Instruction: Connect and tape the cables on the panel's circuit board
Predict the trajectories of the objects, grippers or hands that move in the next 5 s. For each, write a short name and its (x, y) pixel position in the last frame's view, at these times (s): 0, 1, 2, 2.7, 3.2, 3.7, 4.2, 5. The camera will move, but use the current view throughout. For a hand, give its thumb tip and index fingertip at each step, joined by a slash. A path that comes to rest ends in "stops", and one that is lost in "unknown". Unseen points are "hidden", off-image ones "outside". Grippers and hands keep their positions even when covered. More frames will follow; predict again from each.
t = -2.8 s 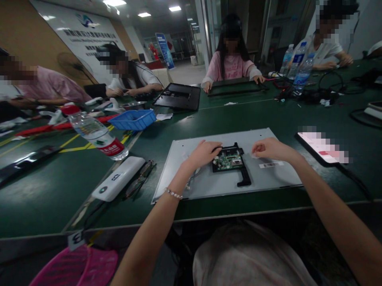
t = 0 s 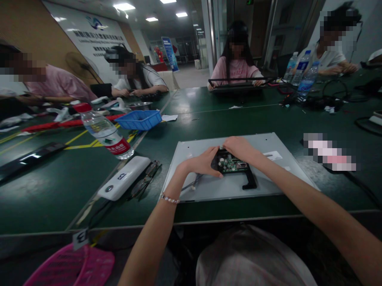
small white tape piece: (221, 148) (222, 147) (226, 146) (224, 145) (224, 138) (222, 145) (225, 146) hidden
left hand: (222, 178)/(221, 147) (222, 179)/(219, 146) (223, 147)/(227, 141) (224, 146)/(227, 145) (223, 136)/(225, 137) (223, 146)/(224, 146) (222, 147)/(225, 148) (253, 152)/(254, 156)
right hand: (227, 147)/(227, 150) (229, 147)/(225, 148) (260, 160)/(257, 158) (259, 159)/(257, 156) (259, 158)/(257, 156) (259, 158)/(257, 157) (261, 157)/(257, 156) (258, 154)/(253, 137)

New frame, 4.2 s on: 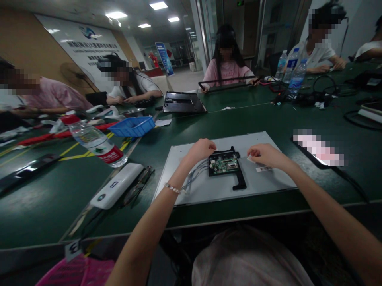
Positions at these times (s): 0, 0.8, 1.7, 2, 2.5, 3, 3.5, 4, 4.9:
short white tape strip: (250, 158) (243, 154) (242, 165) stops
long white tape strip: (185, 168) (185, 168) (185, 168) (185, 168) (185, 168) (185, 168) (185, 168) (194, 175) (190, 174)
left hand: (213, 150)/(216, 151) (241, 154)/(243, 158) (238, 170)/(243, 169) (239, 171)/(243, 169) (239, 171)/(244, 165) (191, 154)/(193, 147) (182, 161)/(185, 159) (190, 164)/(191, 164) (193, 179)/(197, 171)
right hand: (251, 158)/(248, 157) (246, 156)/(241, 139) (245, 164)/(241, 164) (244, 165)/(241, 164) (247, 161)/(244, 162) (248, 160)/(245, 161) (248, 157)/(245, 157) (248, 154)/(242, 152) (192, 214)/(194, 189)

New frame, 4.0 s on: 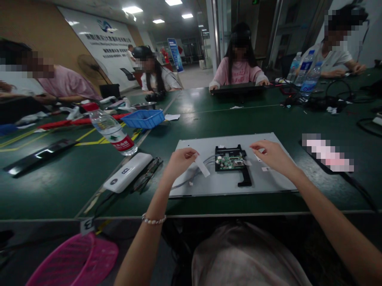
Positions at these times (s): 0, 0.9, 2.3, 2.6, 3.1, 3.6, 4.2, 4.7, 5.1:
short white tape strip: (247, 163) (247, 163) (247, 163) (248, 163) (254, 159) stops
long white tape strip: (202, 166) (199, 165) (200, 163) (200, 163) (200, 163) (200, 160) (192, 157) hidden hidden
left hand: (198, 157)/(198, 157) (199, 172)/(203, 165) (207, 178)/(207, 176) (206, 177)/(206, 178) (207, 176)/(208, 178) (201, 173)/(204, 176) (191, 166)/(192, 167) (222, 146)/(222, 147) (221, 141)/(220, 144)
right hand: (255, 152)/(249, 149) (198, 203)/(200, 181) (251, 164)/(248, 160) (249, 166)/(248, 164) (258, 158)/(257, 159) (261, 154)/(261, 155) stops

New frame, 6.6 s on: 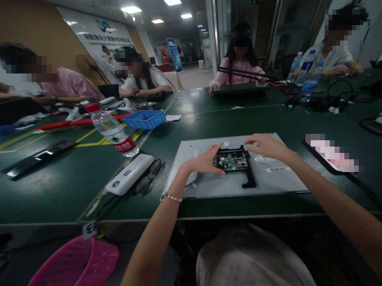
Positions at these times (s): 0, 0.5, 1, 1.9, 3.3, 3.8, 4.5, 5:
right hand: (247, 148)/(244, 146) (226, 144)/(227, 144) (229, 143)/(229, 144) (230, 143)/(228, 145) (254, 155)/(250, 153) (231, 144)/(231, 144) (228, 146)/(228, 149) (227, 148)/(227, 151)

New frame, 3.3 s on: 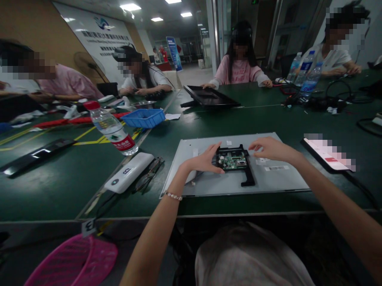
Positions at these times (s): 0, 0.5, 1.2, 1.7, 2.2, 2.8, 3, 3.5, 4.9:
right hand: (253, 154)/(249, 152) (230, 143)/(231, 144) (227, 145)/(227, 148) (227, 147)/(226, 150) (228, 149)/(225, 151) (253, 148)/(249, 146) (263, 159)/(260, 156) (262, 163)/(258, 163) (233, 141)/(232, 142)

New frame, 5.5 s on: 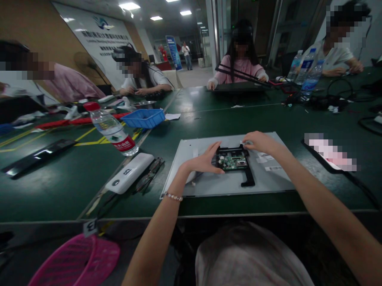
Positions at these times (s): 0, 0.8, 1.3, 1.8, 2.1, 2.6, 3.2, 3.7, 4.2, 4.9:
right hand: (245, 145)/(243, 144) (240, 147)/(237, 149) (240, 146)/(237, 147) (240, 147)/(237, 149) (239, 148)/(237, 150) (239, 148)/(236, 149) (247, 143)/(244, 144) (247, 143)/(244, 144) (228, 144)/(227, 145) (227, 148)/(224, 149)

